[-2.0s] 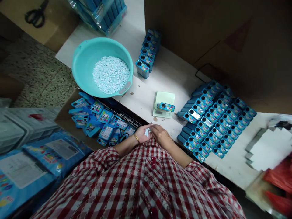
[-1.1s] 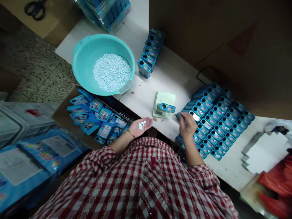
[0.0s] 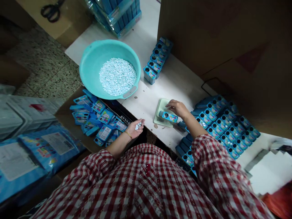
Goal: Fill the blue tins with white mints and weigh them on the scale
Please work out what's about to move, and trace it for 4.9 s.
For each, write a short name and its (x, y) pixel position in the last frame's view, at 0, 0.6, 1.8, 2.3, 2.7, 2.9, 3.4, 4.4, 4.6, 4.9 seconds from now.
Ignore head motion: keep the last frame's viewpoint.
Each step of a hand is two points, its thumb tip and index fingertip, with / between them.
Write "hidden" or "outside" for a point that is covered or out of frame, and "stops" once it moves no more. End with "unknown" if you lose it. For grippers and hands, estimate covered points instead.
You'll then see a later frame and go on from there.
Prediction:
blue mint tin: (168, 116) (167, 117) (146, 82) stops
blue mint tin: (184, 127) (184, 127) (184, 127) (190, 130) (168, 118) (170, 117) stops
handful of white mints: (139, 127) (148, 123) (128, 123) (142, 121) (141, 125) (142, 127) (142, 138) (147, 126) (148, 128) (147, 137)
left hand: (142, 120)/(144, 121) (149, 115)/(152, 118) (130, 115)/(131, 116) (144, 114)/(147, 115) (143, 118)/(147, 117) (144, 120)/(150, 120) (147, 130)/(152, 129) (150, 121)/(155, 120) (151, 122)/(156, 121) (150, 128)/(156, 129)
right hand: (168, 109)/(165, 108) (171, 119)/(171, 108) (168, 109)/(168, 104) (187, 134)/(188, 129) (172, 120)/(170, 117) (160, 122)/(159, 116) (146, 138)/(144, 135) (168, 112)/(166, 110) (167, 120)/(163, 116) (151, 138)/(147, 132)

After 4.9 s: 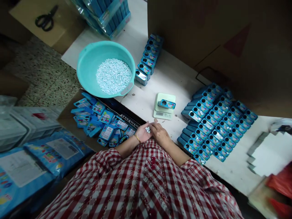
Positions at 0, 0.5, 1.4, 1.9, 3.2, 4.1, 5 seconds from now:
handful of white mints: (148, 130) (152, 123) (148, 127) (151, 127) (139, 117) hidden (140, 119)
left hand: (150, 121)/(155, 121) (154, 117)/(156, 118) (150, 120)/(158, 120) (150, 120)/(156, 120) (141, 115)/(142, 112) (151, 100)/(151, 97) (143, 114)/(144, 113)
right hand: (152, 130)/(147, 126) (157, 122)/(154, 121) (151, 130)/(147, 125) (161, 118)/(158, 116) (168, 109)/(173, 100) (179, 112)/(180, 106) (168, 108)/(168, 105)

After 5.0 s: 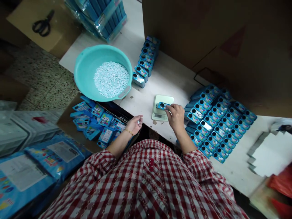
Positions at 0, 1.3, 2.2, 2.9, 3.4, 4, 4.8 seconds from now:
blue mint tin: (164, 106) (166, 55) stops
handful of white mints: (139, 122) (137, 120) (145, 125) (143, 126) hidden hidden hidden
left hand: (141, 117)/(142, 116) (139, 114)/(139, 117) (146, 119)/(149, 121) (144, 120)/(147, 121) (152, 111)/(154, 109) (158, 101)/(163, 99) (126, 85)/(125, 83)
right hand: (166, 110)/(166, 107) (190, 96)/(189, 93) (152, 126)/(149, 123) (173, 116)/(176, 111) (171, 115)/(176, 106) (180, 124)/(178, 120) (151, 125)/(149, 124)

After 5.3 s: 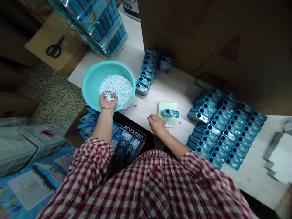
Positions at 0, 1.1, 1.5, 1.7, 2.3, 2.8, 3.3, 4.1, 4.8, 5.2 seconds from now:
blue mint tin: (170, 113) (170, 113) (170, 113) (170, 113) (170, 113) (170, 113) (170, 113) (170, 113) (170, 110) (164, 72)
handful of white mints: (109, 96) (146, 127) (146, 127) (149, 123) (150, 122) (146, 130) (152, 123) (139, 127) (141, 122) (139, 120)
left hand: (104, 91)/(106, 92) (146, 122)/(147, 125) (148, 121)/(149, 121) (151, 118)/(153, 118) (149, 117)/(151, 117) (147, 125)/(150, 125) (151, 118)/(154, 118) (140, 121)/(141, 122) (142, 117)/(142, 118) (140, 116)/(140, 116)
right hand: (152, 120)/(149, 119) (147, 137)/(143, 130) (148, 130)/(145, 127) (152, 126)/(149, 124) (168, 116)/(164, 114) (146, 136)/(145, 134) (166, 118)/(164, 118) (184, 116)/(186, 110) (173, 111)/(172, 106) (171, 73)/(168, 68)

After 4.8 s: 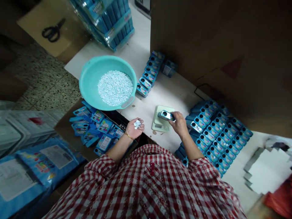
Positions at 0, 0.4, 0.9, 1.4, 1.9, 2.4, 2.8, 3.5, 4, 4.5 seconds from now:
blue mint tin: (167, 116) (167, 76) stops
blue mint tin: (195, 126) (195, 125) (195, 124) (167, 117) stops
handful of white mints: (137, 124) (136, 122) (149, 126) (150, 128) (148, 129) (146, 130) (150, 129) (146, 129) (147, 132) (144, 136)
left hand: (139, 119)/(139, 120) (137, 117)/(137, 118) (151, 121)/(152, 122) (151, 122)/(154, 122) (145, 126)/(150, 127) (149, 124)/(150, 125) (151, 123)/(154, 124) (146, 124)/(150, 124) (148, 126)/(150, 126) (147, 132)/(149, 133)
right hand: (170, 117)/(170, 112) (174, 79)/(172, 74) (193, 129)/(192, 127) (166, 122)/(163, 118) (144, 135)/(142, 131) (150, 132)/(147, 130) (168, 118)/(166, 116) (172, 119)/(171, 118) (163, 125)/(160, 123) (144, 144)/(141, 141)

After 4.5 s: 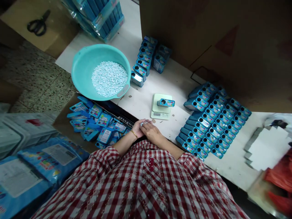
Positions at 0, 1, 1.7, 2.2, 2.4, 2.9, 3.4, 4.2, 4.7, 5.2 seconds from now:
blue mint tin: (166, 103) (166, 103) (167, 103) (158, 72) (158, 69) stops
blue mint tin: (195, 105) (195, 105) (195, 105) (196, 104) (196, 104) (197, 103) (162, 106) (165, 106) stops
handful of white mints: (143, 123) (145, 120) (138, 118) (133, 117) (134, 118) (144, 118) (144, 118) (142, 124) (148, 114) (144, 122)
left hand: (146, 120)/(148, 120) (145, 116)/(148, 116) (139, 114)/(141, 113) (135, 113)/(136, 111) (135, 114)/(136, 112) (146, 114)/(148, 113) (145, 114)/(148, 112) (144, 119)/(147, 117) (149, 109)/(154, 106) (145, 117)/(150, 115)
right hand: (143, 131)/(141, 129) (170, 101)/(167, 100) (169, 106)/(171, 97) (162, 74)/(162, 69) (175, 78)/(171, 74) (193, 107)/(193, 106) (161, 110)/(158, 108) (146, 124)/(142, 122) (160, 107)/(157, 106) (153, 122)/(150, 120)

